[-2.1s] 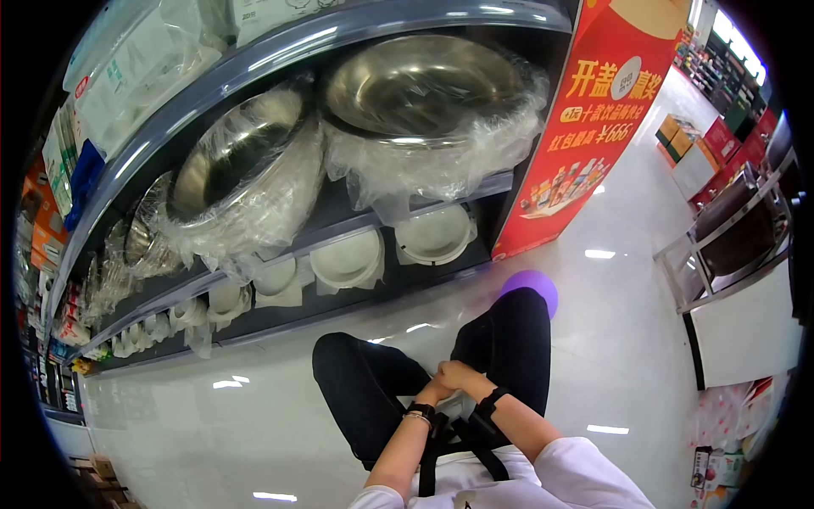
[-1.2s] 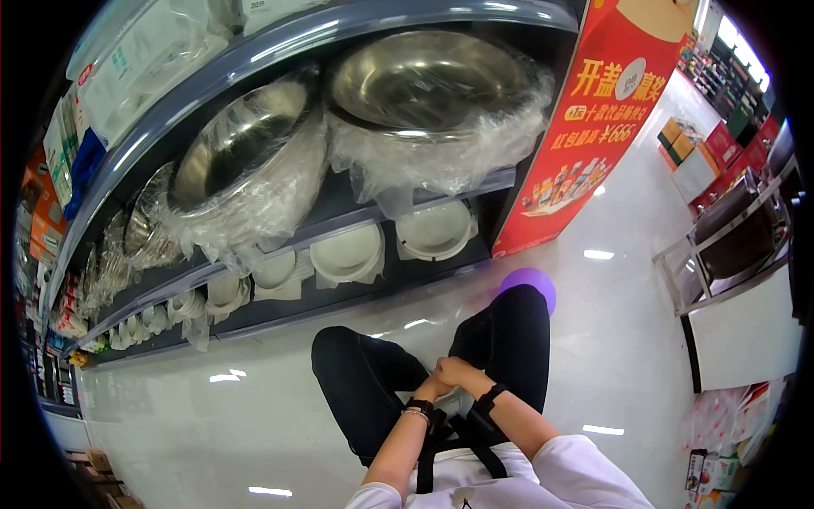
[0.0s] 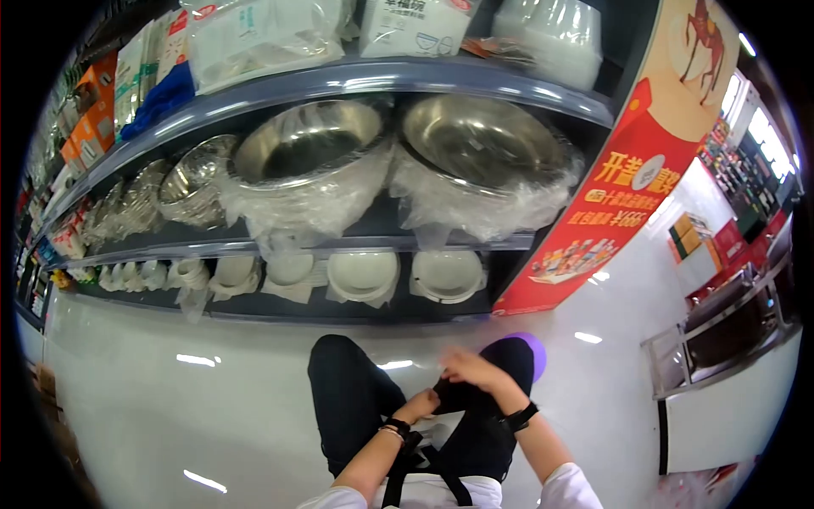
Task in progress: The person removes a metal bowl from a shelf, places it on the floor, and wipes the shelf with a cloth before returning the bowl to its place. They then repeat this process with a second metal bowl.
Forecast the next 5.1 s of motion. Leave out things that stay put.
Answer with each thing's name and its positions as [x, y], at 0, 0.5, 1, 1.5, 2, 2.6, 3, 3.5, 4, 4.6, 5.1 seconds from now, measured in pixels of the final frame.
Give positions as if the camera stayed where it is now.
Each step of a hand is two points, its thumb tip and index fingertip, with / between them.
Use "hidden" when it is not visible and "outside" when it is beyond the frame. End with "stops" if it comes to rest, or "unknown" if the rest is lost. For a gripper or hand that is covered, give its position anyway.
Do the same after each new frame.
large steel bowl in plastic wrap: [483, 159] [483, 159] [481, 157] [482, 161] [480, 161] [485, 187] [486, 194] [485, 203] [485, 257] [434, 373] [441, 365]
left hand: [437, 396]/[437, 393] [418, 299]/[413, 279] [417, 169]/[402, 174] [421, 143]/[428, 153] [428, 140]/[434, 152] [425, 175]/[422, 192] [421, 176]/[421, 195] [401, 149]/[419, 155] [373, 277]/[382, 267] [356, 408]/[364, 389] [353, 416]/[354, 398]
right hand: [442, 358]/[440, 350] [567, 203]/[559, 211] [538, 177]/[535, 175] [541, 176]/[545, 172] [548, 169]/[549, 170] [563, 207]/[558, 197] [564, 220]/[562, 210] [568, 234]/[572, 213] [600, 320]/[604, 284] [521, 387]/[523, 345] [546, 386]/[550, 341]

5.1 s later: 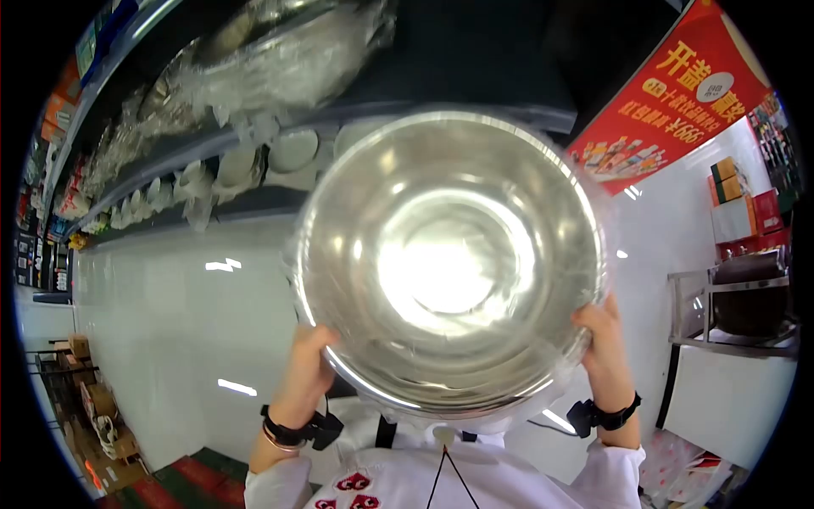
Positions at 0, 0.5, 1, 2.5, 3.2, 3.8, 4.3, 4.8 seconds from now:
large steel bowl in plastic wrap: [450, 265] [392, 368] [216, 331] [316, 301] [300, 300] stops
left hand: [332, 330]/[338, 305] [220, 468]/[178, 439] [179, 415]/[182, 396] [311, 350]/[309, 345] [277, 335]/[261, 334] [84, 122]/[80, 110] unknown
right hand: [579, 316]/[591, 254] [601, 433]/[618, 379] [246, 319]/[262, 244] [347, 271]/[352, 252] [259, 240]/[261, 238] [280, 281]/[267, 274] [385, 255]/[369, 252] [396, 248]/[382, 240]

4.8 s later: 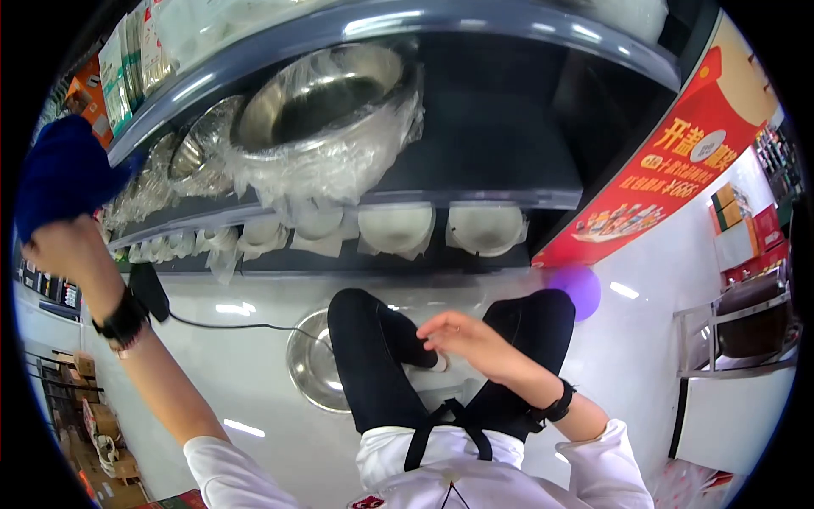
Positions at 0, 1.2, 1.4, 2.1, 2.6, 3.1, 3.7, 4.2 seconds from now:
blue cloth: [66, 172] [535, 425] [531, 417] [567, 391] [630, 332] [533, 176] [510, 167] [503, 158]
pale gray-green plastic stool: [448, 389] [454, 388] [447, 390] [474, 371] stops
left hand: [54, 203]/[47, 201] [379, 432]/[386, 434] [370, 430]/[377, 435] [391, 406]/[392, 404] [422, 327]/[420, 301] [501, 148]/[497, 122] [491, 183]/[483, 162] [506, 184]/[496, 155]
right hand: [435, 336]/[422, 328] [524, 400]/[512, 404] [512, 401]/[502, 406] [566, 363]/[553, 371] [646, 319]/[631, 321] [565, 154]/[552, 146] [549, 181]/[539, 148] [509, 178]/[521, 155]

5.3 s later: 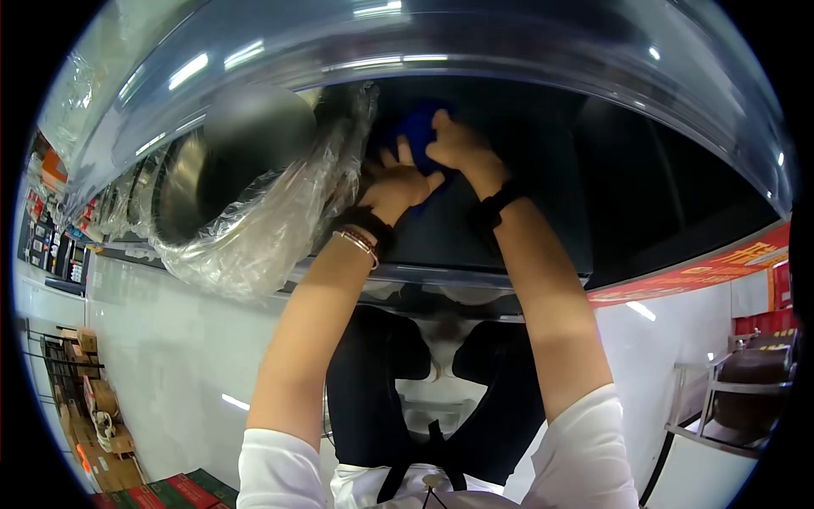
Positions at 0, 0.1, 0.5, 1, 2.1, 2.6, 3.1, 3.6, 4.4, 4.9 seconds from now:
blue cloth: [417, 134] [431, 136] [532, 151] [516, 225] [430, 140] [445, 131] [501, 154] [523, 208] [396, 224] [382, 216]
left hand: [440, 170]/[400, 133] [450, 163]/[425, 122] [533, 188]/[540, 150] [475, 265]/[505, 235] [428, 162]/[412, 123] [420, 137]/[416, 103] [472, 159]/[491, 127] [498, 223]/[526, 184] [387, 255]/[377, 227] [399, 252]/[371, 213]
right hand: [436, 143]/[442, 118] [458, 140]/[471, 117] [550, 169]/[573, 163] [509, 259]/[532, 248] [431, 167]/[444, 141] [455, 164]/[454, 133] [529, 188]/[532, 163] [549, 239]/[553, 214] [403, 234]/[434, 219] [369, 164]/[370, 134]

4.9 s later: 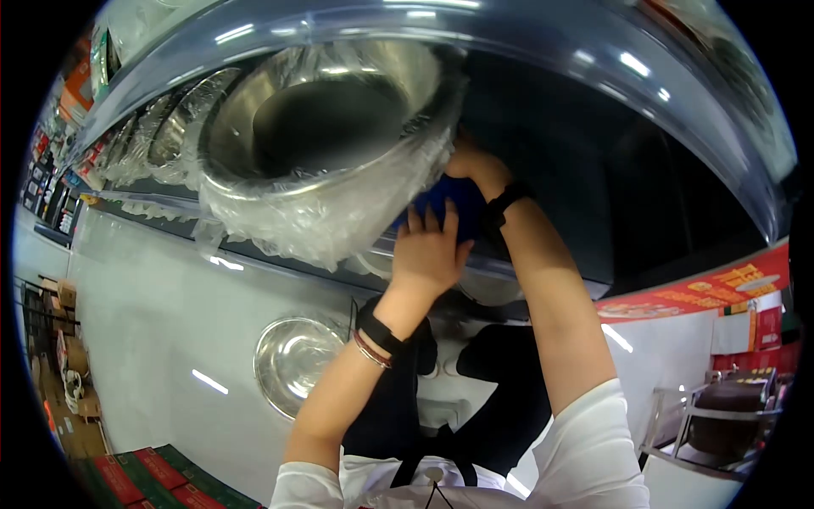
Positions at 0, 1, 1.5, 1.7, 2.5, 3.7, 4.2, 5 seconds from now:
blue cloth: [443, 204] [540, 195] [545, 247] [513, 241] [624, 337] [650, 311] [581, 204] [570, 214]
left hand: [465, 238]/[446, 197] [520, 239]/[537, 205] [509, 262]/[522, 239] [466, 248]/[479, 224] [517, 353]/[513, 286] [537, 221]/[564, 141] [572, 235]/[570, 205] [578, 261]/[579, 239]
right hand: [431, 153]/[433, 126] [573, 177]/[601, 173] [579, 238]/[596, 254] [538, 229]/[554, 243] [605, 337]/[633, 259] [678, 305]/[670, 308] [643, 129]/[653, 121] [646, 173]/[665, 151]

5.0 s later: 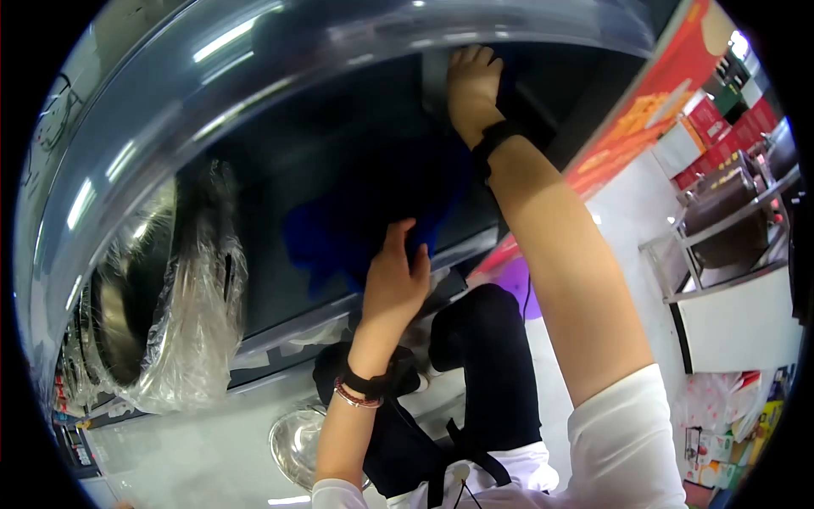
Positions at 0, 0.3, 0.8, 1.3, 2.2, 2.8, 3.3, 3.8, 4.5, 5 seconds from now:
blue cloth: [375, 210] [387, 233] [395, 226] [362, 224] [372, 237] [334, 247] [335, 273] [335, 273] [332, 252] [343, 246]
left hand: [423, 243]/[411, 219] [416, 264]/[409, 236] [414, 266]/[405, 238] [411, 253]/[390, 215] [396, 275]/[397, 251] [370, 278]/[337, 247] [371, 277]/[342, 253] unknown
right hand: [462, 86]/[467, 49] [499, 132]/[511, 88] [479, 103]/[492, 74] [432, 48]/[436, 28] [501, 143]/[515, 113] [352, 312]/[333, 290] unknown

